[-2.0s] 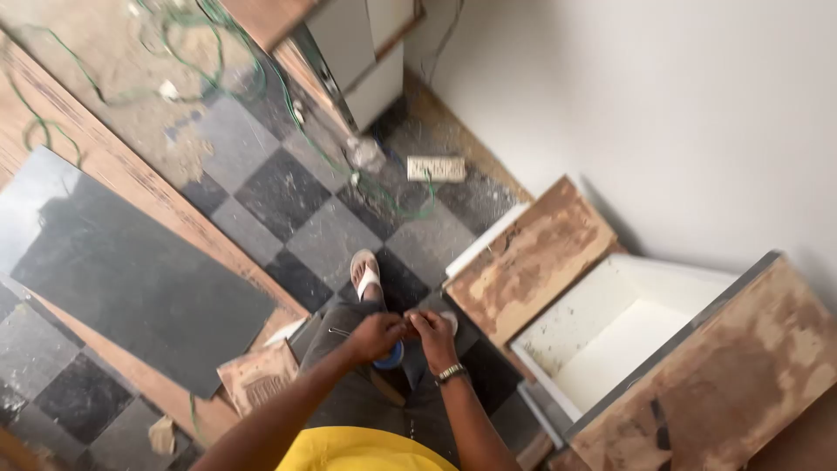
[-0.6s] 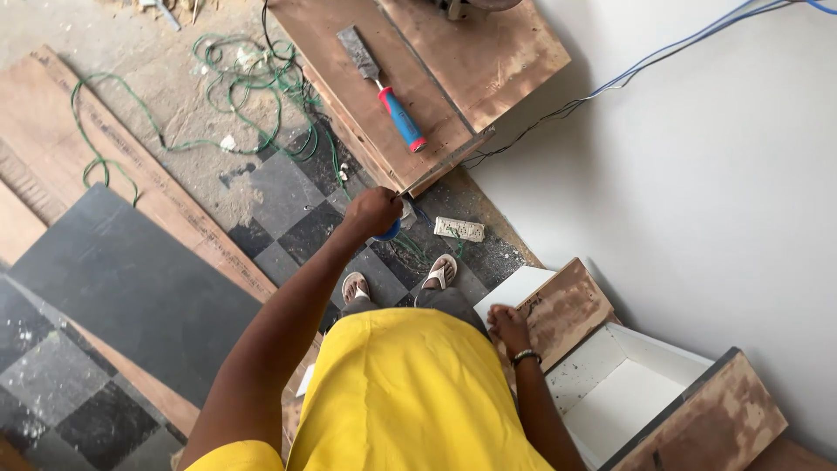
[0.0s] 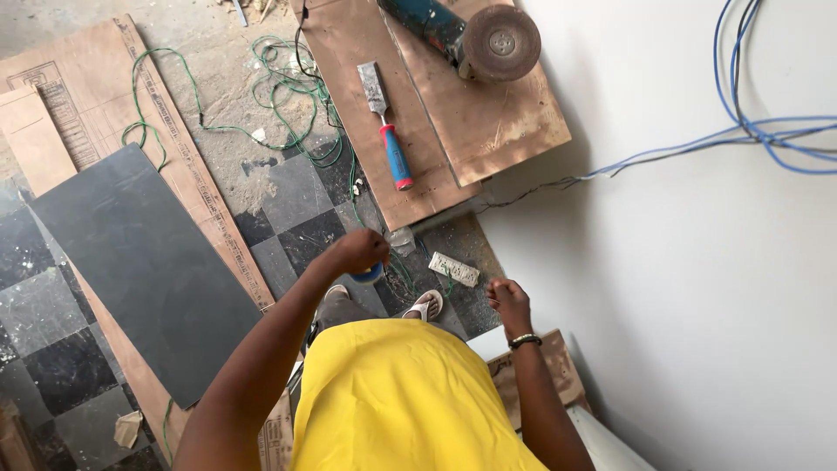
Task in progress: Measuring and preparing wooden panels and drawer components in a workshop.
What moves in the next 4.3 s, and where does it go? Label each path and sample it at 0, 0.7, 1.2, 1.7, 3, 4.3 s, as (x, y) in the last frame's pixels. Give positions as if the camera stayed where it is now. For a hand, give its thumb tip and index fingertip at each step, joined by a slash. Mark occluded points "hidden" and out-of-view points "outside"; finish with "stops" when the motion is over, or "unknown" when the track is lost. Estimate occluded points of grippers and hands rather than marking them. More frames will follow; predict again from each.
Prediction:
blue tape measure: (368, 273) (327, 234) (352, 195) hidden hidden (206, 100)
teal angle grinder: (460, 35) (460, 35) (460, 35) (460, 35) (190, 57) (307, 107)
left hand: (386, 249)/(385, 260) (353, 205)/(349, 209) (368, 168)/(366, 187) (396, 49)/(408, 0) (246, 18)/outside (235, 142)/(226, 150)
right hand: (497, 282)/(492, 282) (486, 200)/(474, 192) (506, 211)/(510, 206) (396, 90)/(397, 86) (187, 85)/(229, 90) (297, 127)/(309, 134)

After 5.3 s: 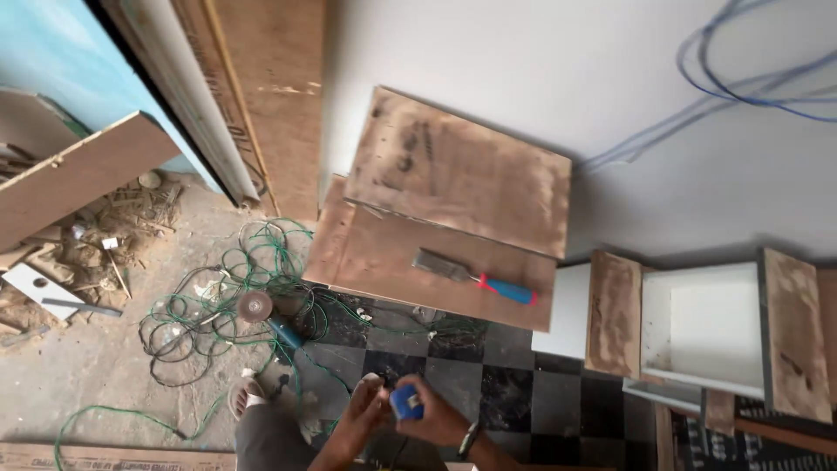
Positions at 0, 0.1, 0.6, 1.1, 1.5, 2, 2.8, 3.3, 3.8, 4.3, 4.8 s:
blue tape measure: (407, 402) (451, 380) (552, 309) (561, 236) (528, 199) (530, 201) (530, 201) (530, 201) hidden hidden hidden
chisel with blue and red handle: (479, 279) (479, 279) (482, 287) (483, 169) (482, 152) stops
shallow plywood drawer: (432, 268) (432, 268) (432, 268) (432, 268) (432, 268) (414, 300) (405, 353) (441, 461) outside (506, 429) (521, 425)
left hand: (381, 404)/(380, 383) (393, 379)/(385, 360) (491, 298)/(498, 274) (489, 173)/(488, 170) (462, 170)/(464, 140) (328, 226)/(314, 258) (325, 275)/(305, 300) (423, 333)/(397, 346) (548, 412)/(530, 385) (552, 404)/(556, 382) (558, 395)/(554, 383)
right hand: (397, 427)/(400, 386) (452, 396)/(451, 370) (555, 318)/(561, 287) (556, 243)/(581, 213) (526, 211)/(563, 185) (554, 277)/(539, 288) (553, 380)/(531, 391) outside outside outside outside

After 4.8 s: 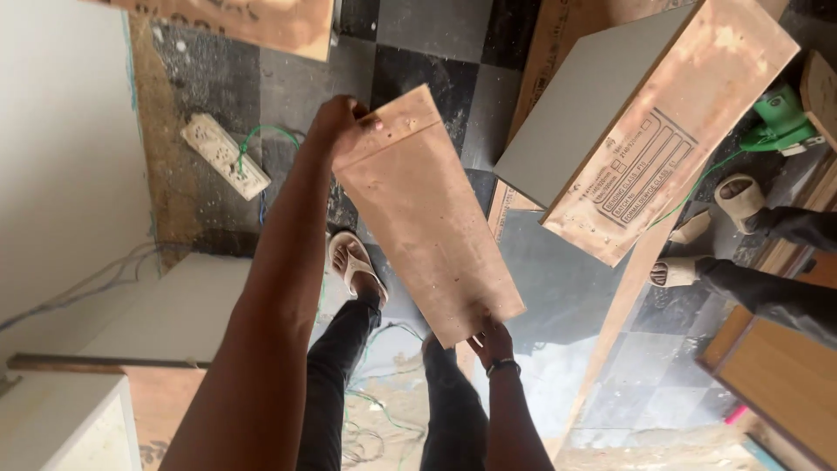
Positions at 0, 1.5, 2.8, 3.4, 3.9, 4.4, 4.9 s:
shallow plywood drawer: (429, 217) (341, 349) stops
right hand: (487, 311)/(481, 314) (382, 403)/(387, 397) outside outside outside outside outside

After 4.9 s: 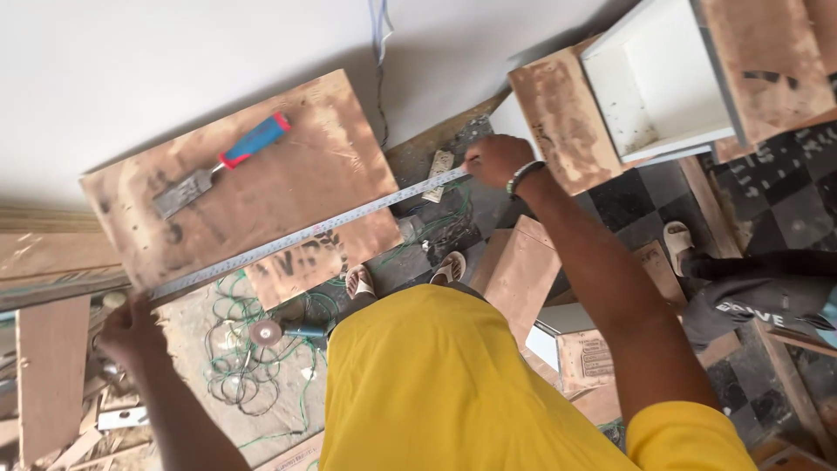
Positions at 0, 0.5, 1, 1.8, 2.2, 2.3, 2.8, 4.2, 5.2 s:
blue tape measure: (471, 166) (470, 166) (444, 199) (402, 222) (402, 259) (403, 265) (400, 267) (430, 379) (441, 371)
left hand: (143, 297)/(146, 301) (144, 303)/(146, 302) (138, 298)/(139, 296) (346, 181)/(322, 160) (342, 179)/(323, 163) (342, 180)/(324, 164) (347, 181)/(333, 166) (382, 330)/(387, 310) (338, 137)/(330, 108)
right hand: (466, 168)/(470, 168) (468, 167)/(471, 164) (440, 202)/(446, 202) (388, 200)/(388, 212) (386, 229)/(385, 246) (386, 233)/(386, 252) (384, 236)/(385, 259) (444, 368)/(436, 368) (450, 351)/(440, 353)

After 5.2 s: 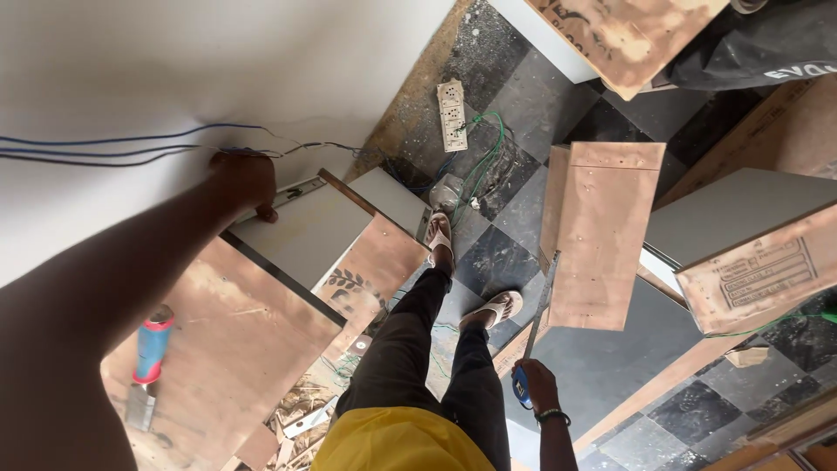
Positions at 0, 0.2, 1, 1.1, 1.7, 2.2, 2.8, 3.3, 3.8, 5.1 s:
blue tape measure: (522, 386) (525, 377) (599, 391) (617, 392) (441, 470) (481, 410) (610, 152) (618, 39) (598, 134) (491, 244)
chisel with blue and red handle: (146, 373) (146, 373) (146, 373) (156, 362) (362, 470) (449, 387) (630, 95) outside outside outside
left hand: (273, 222)/(249, 185) (272, 221)/(253, 194) (188, 371)/(117, 377) (182, 373)/(138, 373) outside/(366, 467) (456, 384)/(444, 347) (604, 104)/(578, 63) (468, 220)/(446, 210) (469, 251)/(452, 237) (249, 390)/(179, 374)
right hand: (525, 359)/(515, 363) (526, 352)/(517, 356) (598, 350)/(586, 356) (608, 357)/(598, 363) (438, 470)/(422, 439) (467, 378)/(452, 330) (645, 100)/(605, 110) (647, 4)/(625, 15) (604, 108)/(594, 107) (490, 261)/(474, 213)

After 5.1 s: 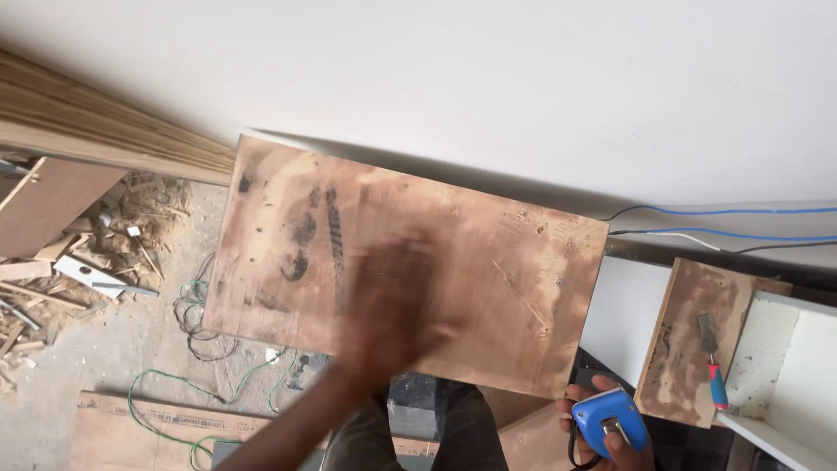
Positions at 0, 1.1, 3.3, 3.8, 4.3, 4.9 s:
blue tape measure: (609, 421) (574, 361) outside outside outside outside
deep plywood drawer with black smudges: (405, 266) (405, 266) outside outside (365, 432) (394, 413)
left hand: (443, 324)/(408, 242) (437, 290)/(371, 212) unknown
right hand: (617, 437)/(601, 386) (578, 369)/(593, 335) outside outside outside outside

